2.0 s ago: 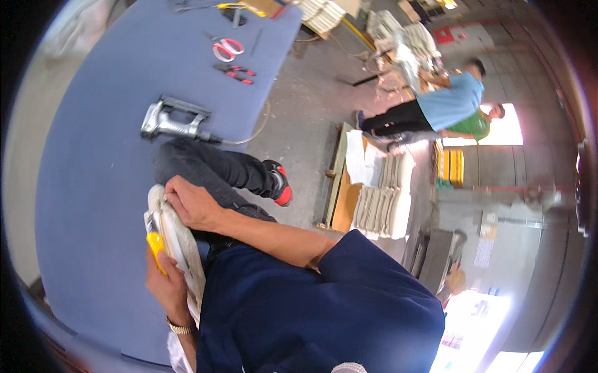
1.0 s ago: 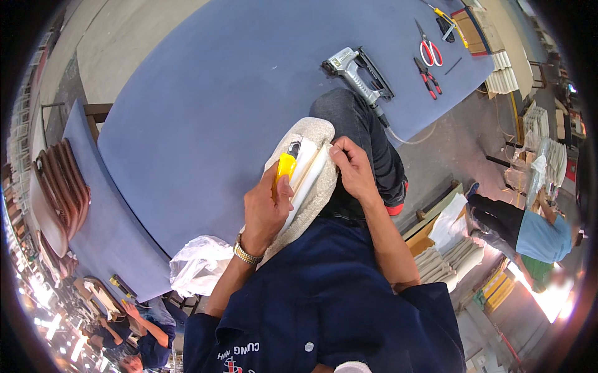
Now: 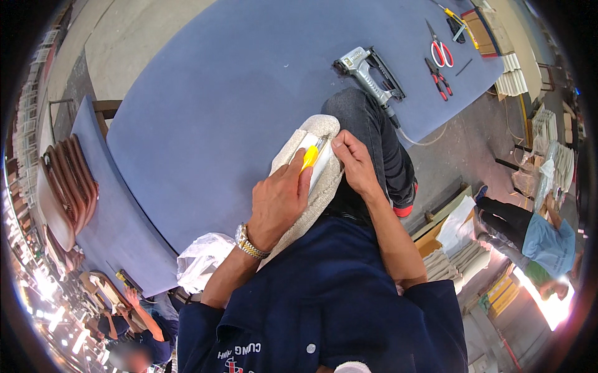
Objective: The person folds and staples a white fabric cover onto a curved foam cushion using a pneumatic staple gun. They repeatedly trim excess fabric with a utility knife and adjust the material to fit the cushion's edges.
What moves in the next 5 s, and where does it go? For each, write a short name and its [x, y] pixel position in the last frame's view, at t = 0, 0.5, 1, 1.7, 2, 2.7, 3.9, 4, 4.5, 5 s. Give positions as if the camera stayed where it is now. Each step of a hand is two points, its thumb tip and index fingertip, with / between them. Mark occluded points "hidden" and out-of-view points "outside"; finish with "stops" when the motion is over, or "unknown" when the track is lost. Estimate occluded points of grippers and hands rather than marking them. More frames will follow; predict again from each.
cream fabric-covered curved cushion: [308, 186] [307, 185] [304, 190] [305, 194] [317, 216] [317, 216] [295, 202] [275, 189] [255, 147] [249, 144]
yellow utility knife: [310, 157] [313, 152] [315, 160] [282, 148] [333, 136] [269, 92] [413, 82] stops
left hand: [309, 171]/[302, 150] [309, 166]/[302, 146] [308, 174]/[302, 154] [287, 162]/[284, 140] [359, 151]/[368, 121] [301, 84]/[298, 71] [296, 168]/[278, 128] [278, 144]/[257, 107] [244, 85]/[227, 71] [243, 67]/[252, 46]
right hand: [333, 141]/[334, 152] [330, 139]/[333, 149] [335, 140]/[337, 151] [340, 133]/[342, 146] [396, 147]/[381, 157] [480, 144]/[471, 141] [311, 127]/[319, 95] [288, 96]/[293, 67] [255, 56]/[256, 47] [251, 69]/[256, 49]

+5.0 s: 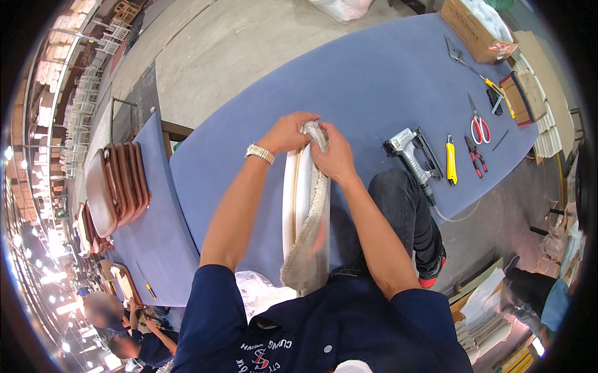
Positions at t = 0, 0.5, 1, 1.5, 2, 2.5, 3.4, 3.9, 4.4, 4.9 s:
cream fabric-covered curved cushion: [306, 210] [306, 213] [306, 206] [302, 202] [299, 201] [298, 229] [309, 254] [322, 236] [273, 279] [281, 281]
left hand: [308, 138]/[318, 118] [302, 134]/[308, 120] [294, 132]/[304, 117] [296, 130]/[301, 116] [291, 128]/[297, 117] [313, 181]/[291, 160] [312, 189]/[302, 175] [313, 191]/[308, 178] [284, 256]/[253, 252] [240, 273]/[235, 267]
right hand: [315, 141]/[321, 123] [308, 144]/[314, 125] [300, 136]/[305, 126] [301, 131]/[303, 124] [297, 129]/[302, 123] [319, 164]/[330, 150] [347, 263]/[366, 268] [331, 216]/[329, 208] [296, 231]/[312, 217] [315, 298]/[309, 293]

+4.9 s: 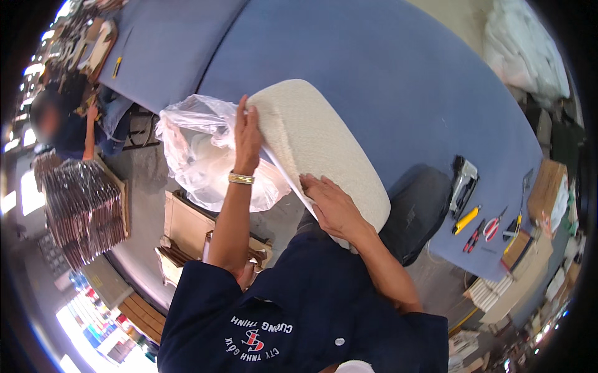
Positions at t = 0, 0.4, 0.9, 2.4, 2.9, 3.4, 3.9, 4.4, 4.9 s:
cream fabric-covered curved cushion: [320, 157] [344, 148] [348, 139] [342, 139] [357, 128] [345, 146] [343, 154] [341, 164] [343, 158]
left hand: [253, 107]/[247, 97] [294, 74]/[287, 60] [277, 83]/[277, 69] [284, 107]/[277, 98] [287, 92]/[280, 86] [270, 140]/[265, 126] [283, 149]/[279, 133] [279, 137]/[280, 132] [281, 134]/[282, 125]
right hand: [310, 203]/[306, 192] [383, 143]/[386, 139] [384, 125]/[389, 126] [296, 105]/[289, 89] [305, 103]/[303, 84] [291, 140]/[290, 131] [289, 146]/[281, 133] [286, 134]/[280, 126] [293, 129]/[286, 124]

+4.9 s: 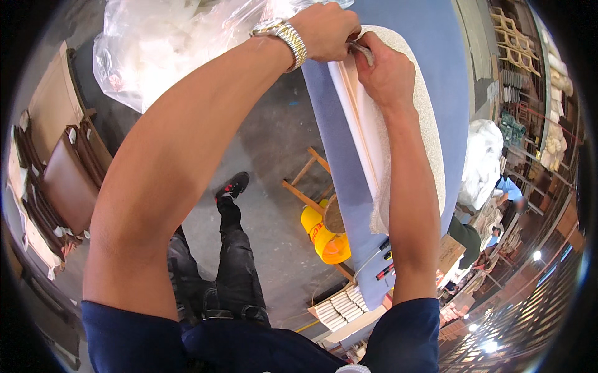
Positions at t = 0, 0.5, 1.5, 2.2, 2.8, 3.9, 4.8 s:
left hand: [339, 44]/[344, 37] [332, 45]/[334, 41] [338, 50]/[342, 44] [329, 54]/[330, 43] [334, 63]/[336, 53] [325, 59]/[325, 47] [294, 57]/[297, 30]
right hand: [358, 54]/[358, 42] [348, 53]/[348, 46] [353, 57]/[357, 52] [346, 62]/[349, 59] [343, 71]/[352, 66] [336, 64]/[340, 61] [335, 58]/[341, 57]

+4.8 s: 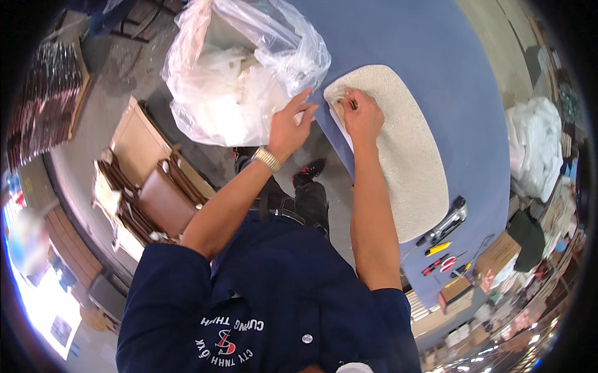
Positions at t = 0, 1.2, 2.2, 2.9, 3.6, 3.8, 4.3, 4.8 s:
cream fabric-covered curved cushion: [392, 154] [382, 142] [411, 184] [411, 204] [420, 201] [412, 208] [398, 213] [392, 211]
left hand: [310, 114]/[308, 92] [320, 63]/[310, 54] [442, 205]/[443, 191] [455, 195]/[455, 189] [453, 192]/[458, 190] [447, 201]/[451, 198] [440, 220]/[444, 216] [435, 218]/[441, 213]
right hand: [343, 100]/[347, 99] [404, 207]/[408, 202] [454, 214]/[434, 203] [463, 199]/[445, 190] [462, 191]/[445, 186] [455, 198]/[440, 191] [448, 213]/[439, 201] [450, 217]/[438, 204]

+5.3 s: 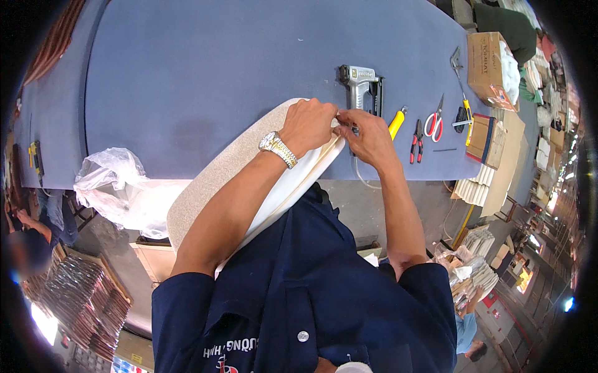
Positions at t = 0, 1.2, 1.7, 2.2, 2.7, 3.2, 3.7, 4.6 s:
cream fabric-covered curved cushion: [252, 182] [242, 174] [232, 148] [227, 153] [226, 151] [226, 155] [234, 151] [233, 148]
left hand: [328, 130]/[331, 116] [328, 144]/[332, 135] [294, 153]/[303, 144] [303, 143]/[315, 128] stops
right hand: [338, 128]/[340, 118] [339, 148]/[340, 136] [307, 155]/[311, 152] [313, 148]/[319, 140] [309, 147]/[318, 143] stops

